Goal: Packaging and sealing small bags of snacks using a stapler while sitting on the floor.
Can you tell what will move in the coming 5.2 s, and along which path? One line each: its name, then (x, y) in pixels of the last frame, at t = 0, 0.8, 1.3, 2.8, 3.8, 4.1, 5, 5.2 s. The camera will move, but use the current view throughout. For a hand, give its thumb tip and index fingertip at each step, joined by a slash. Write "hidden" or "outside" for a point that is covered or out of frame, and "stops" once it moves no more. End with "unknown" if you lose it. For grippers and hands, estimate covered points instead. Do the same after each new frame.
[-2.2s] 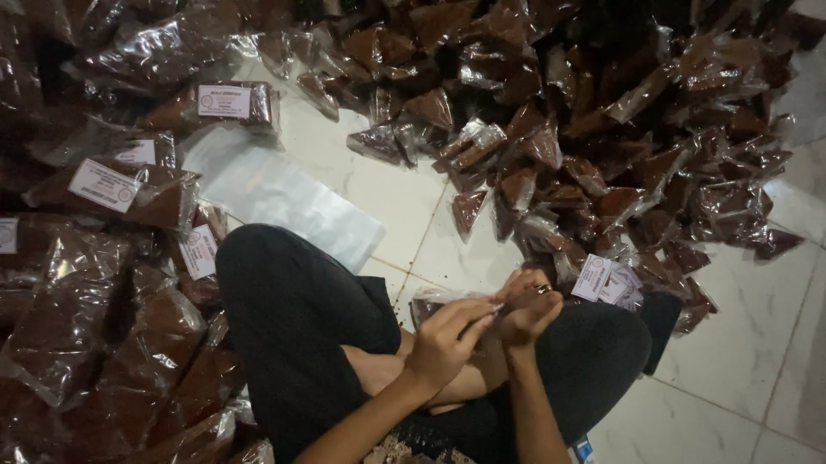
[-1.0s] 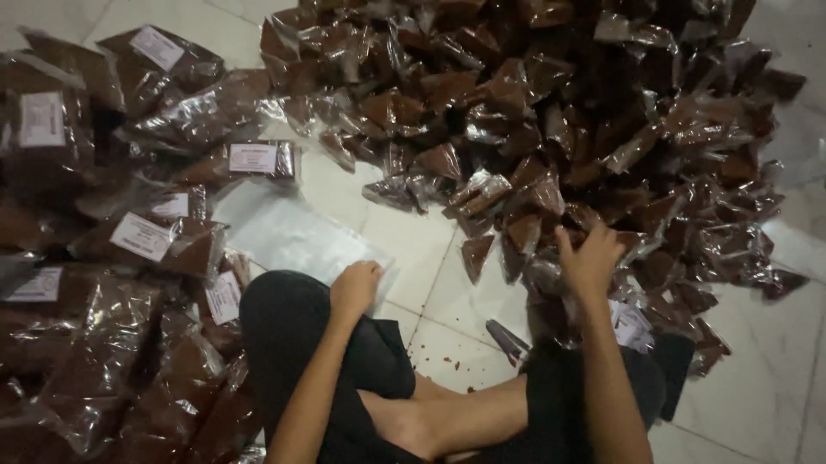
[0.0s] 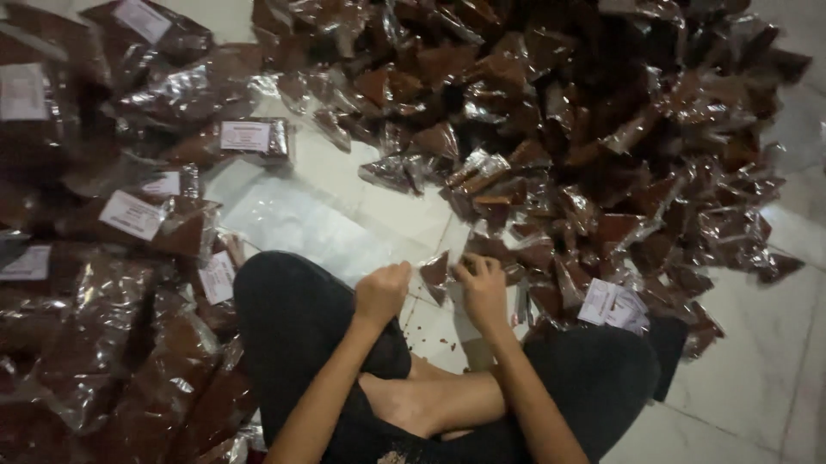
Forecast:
clear plastic bag: (338, 245) (345, 228) (353, 241) (370, 241) (392, 253) (396, 256) (386, 252) (386, 252)
wrapped brown triangular snack: (435, 273) (444, 264) (459, 286) (471, 281) (440, 306) (436, 273) (456, 252) (458, 287)
wrapped brown triangular snack: (478, 262) hidden hidden hidden hidden hidden (499, 280) (488, 311)
left hand: (404, 272)/(401, 279) (406, 304)/(398, 286) (415, 277)/(408, 278) (436, 289)/(426, 275) (422, 283)/(423, 284) (439, 301)/(437, 297) (450, 275)/(436, 272) (448, 280)/(442, 277)
right hand: (465, 276)/(453, 265) (431, 267)/(453, 247) (443, 295)/(469, 267) (461, 297)/(481, 264) (440, 327)/(428, 295) (436, 281)/(444, 272) (478, 292)/(492, 278) (474, 331)/(474, 302)

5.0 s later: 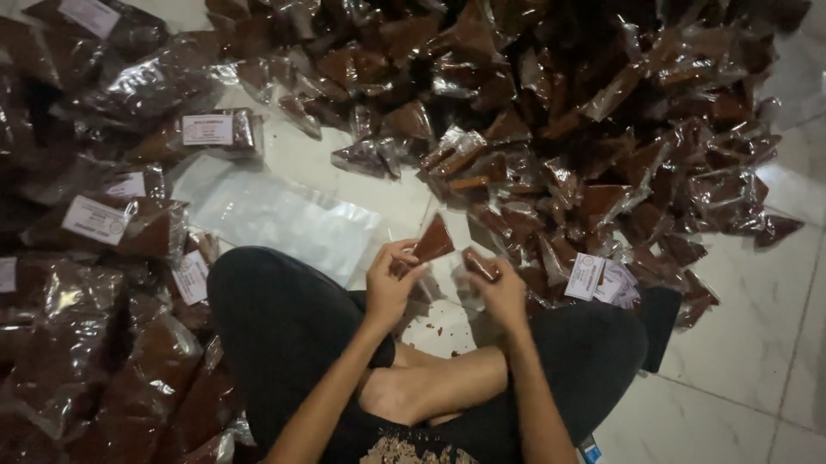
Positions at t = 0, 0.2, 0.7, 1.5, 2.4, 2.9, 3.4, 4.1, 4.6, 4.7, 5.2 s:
clear plastic bag: (368, 245) (368, 245) (363, 242) (367, 255) (396, 265) (391, 243) (388, 242) (393, 240) (402, 249) stops
wrapped brown triangular snack: (434, 241) (437, 275) (391, 256) hidden (409, 265) (384, 226) (381, 227) (385, 226) (393, 237) stops
wrapped brown triangular snack: (481, 266) (467, 298) (444, 299) (406, 318) (432, 280) (400, 243) (389, 252) (402, 248) (411, 257) stops
wrapped brown triangular snack: hidden hidden hidden hidden hidden (482, 222) (434, 237) (455, 269) (446, 297) (470, 274) (441, 288)
left hand: (429, 264)/(414, 262) (429, 270)/(423, 266) (407, 274)/(404, 243) (399, 282)/(406, 241) (424, 308)/(425, 259) (441, 291)/(425, 271) (430, 245)/(423, 229) (393, 283)/(393, 274) (413, 286)/(407, 287) (423, 292)/(416, 289) (420, 288)/(415, 291)
right hand: (461, 279)/(475, 265) (455, 319)/(453, 289) (445, 311)/(445, 284) (422, 335)/(405, 301) (436, 296)/(442, 269) (483, 235)/(495, 209) (495, 248)/(513, 230) (447, 287)/(475, 241) (441, 298)/(449, 281) (464, 292)/(493, 260) (447, 271)/(441, 277)

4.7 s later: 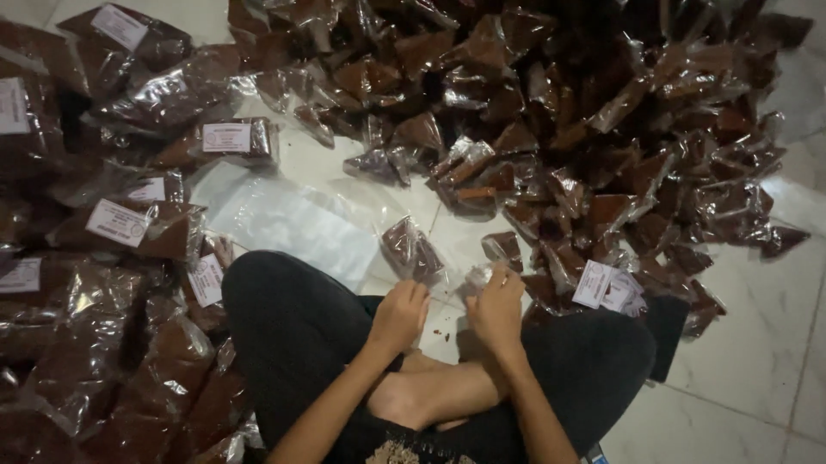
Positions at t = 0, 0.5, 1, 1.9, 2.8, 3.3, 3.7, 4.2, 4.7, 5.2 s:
clear plastic bag: (413, 255) (411, 255) (404, 250) (392, 255) (387, 240) (391, 230) (382, 230) (381, 230) (386, 239) (401, 245)
wrapped brown triangular snack: (403, 241) (399, 238) (387, 230) hidden hidden hidden hidden hidden hidden hidden
wrapped brown triangular snack: (476, 281) (447, 295) (438, 294) hidden hidden hidden hidden hidden hidden hidden
wrapped brown triangular snack: (502, 249) (502, 249) (502, 249) (481, 281) (473, 293) (464, 273) (434, 263) hidden hidden hidden
left hand: (430, 298)/(423, 295) (427, 294)/(422, 298) (427, 262)/(418, 254) (468, 215)/(462, 204) (438, 284)/(417, 238) (443, 280)/(441, 250) (437, 290)/(438, 259) (416, 280)/(412, 256) (432, 292)/(438, 257) (463, 298)/(448, 257)
right hand: (470, 299)/(498, 267) (454, 277)/(448, 284) (440, 290)/(440, 280) (466, 292)/(493, 278) (476, 307)/(480, 279) (456, 288)/(471, 259) (450, 273)/(459, 227) (428, 274)/(424, 262) (451, 267)/(451, 254) (489, 270)/(497, 266)

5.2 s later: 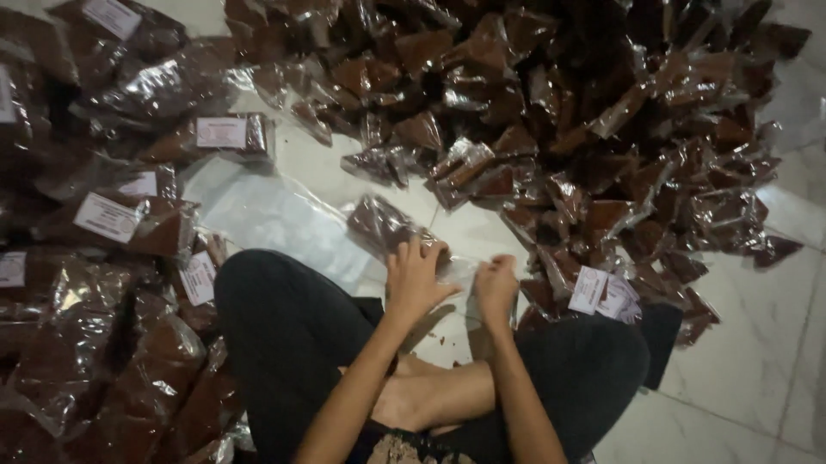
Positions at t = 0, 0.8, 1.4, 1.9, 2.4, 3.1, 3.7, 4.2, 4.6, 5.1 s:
clear plastic bag: (398, 237) (409, 244) (408, 244) (389, 234) (388, 233) (385, 236) (404, 249) (406, 252) (405, 256) (383, 229)
white printed paper label: (589, 290) (589, 290) (587, 282) (526, 287) (586, 279) (439, 277) (431, 276) (427, 265) (428, 262) (412, 231)
left hand: (459, 292)/(444, 250) (440, 254)/(418, 221) (435, 263)/(425, 228) (464, 291)/(450, 270) (444, 302)/(437, 280) (435, 292)/(433, 291) (420, 241)/(409, 223) (419, 238)/(402, 223) (426, 255)/(399, 230) (440, 219)/(436, 201)
right hand: (485, 265)/(493, 261) (466, 256)/(444, 261) (605, 277)/(599, 265) (542, 285)/(553, 274) (614, 286)/(619, 284) (458, 289)/(457, 282) (441, 287)/(445, 292) (434, 285)/(430, 299) (442, 275)/(435, 282) (485, 212)/(496, 180)

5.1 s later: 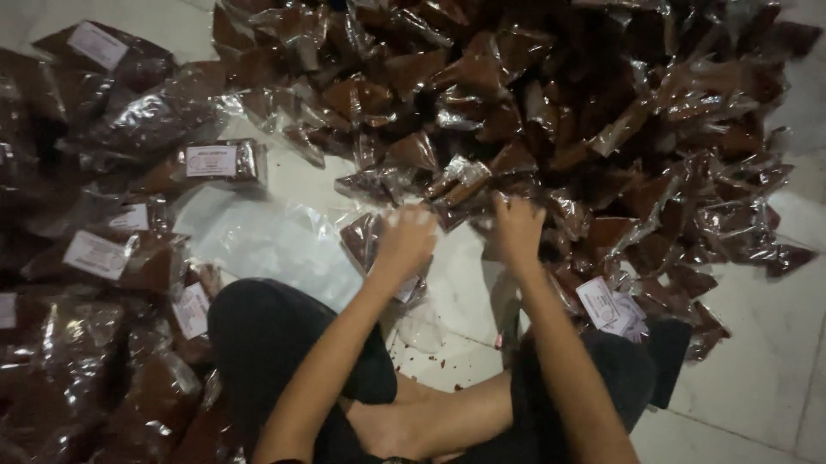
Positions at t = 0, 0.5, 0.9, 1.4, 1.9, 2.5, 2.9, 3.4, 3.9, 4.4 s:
clear plastic bag: (379, 253) (379, 253) (379, 253) (380, 256) (384, 264) (394, 271) (415, 283) (478, 350) (469, 361) (454, 381)
white printed paper label: (407, 287) (407, 287) (407, 287) (382, 276) (382, 287) (406, 301) (426, 311) hidden hidden hidden
wrapped brown triangular snack: (439, 214) (451, 236) (459, 287) hidden hidden hidden hidden hidden hidden hidden
wrapped brown triangular snack: (497, 222) (506, 272) (479, 298) (457, 313) (430, 312) hidden hidden hidden hidden hidden
left hand: (439, 239)/(434, 221) (451, 231)/(446, 234) (448, 297)/(452, 276) (417, 322)/(421, 302) (430, 322)/(423, 319) (441, 339)/(441, 334) (463, 371)/(464, 334) (496, 360)/(486, 324) (491, 367)/(488, 341) (468, 399)/(483, 355)
right hand: (485, 229)/(494, 197) (491, 282)/(496, 274) (465, 300)/(468, 273) (455, 330)/(452, 297) (434, 312)/(431, 312) (445, 311)/(445, 302) (492, 298)/(474, 308) (498, 352)/(504, 326) (528, 378)/(528, 336) (488, 379)/(486, 393)

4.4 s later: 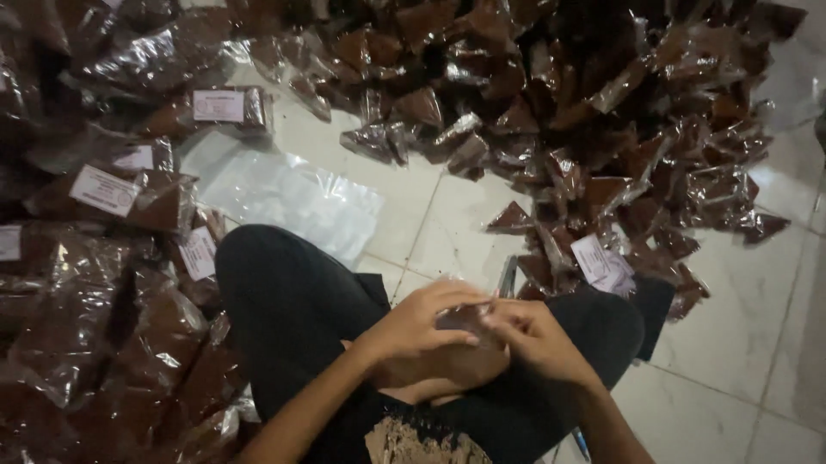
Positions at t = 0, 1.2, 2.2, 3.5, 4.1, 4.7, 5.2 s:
small metal stapler: (507, 276) hidden (523, 270) (473, 303) (450, 322) (449, 325) (476, 342)
clear plastic bag: (461, 325) (461, 322) (445, 307) (454, 249) stops
left hand: (473, 342)/(488, 303) (467, 329)/(466, 307) (482, 312)/(485, 304) (458, 278)/(473, 297) (441, 293)/(457, 293) (445, 313)/(457, 330) (480, 351)/(486, 305)
right hand: (491, 327)/(489, 340) (489, 271)/(507, 284) (527, 266)/(505, 289) (480, 351)/(469, 367) (573, 424)/(579, 424) (598, 435)/(599, 431) (493, 342)/(492, 329)

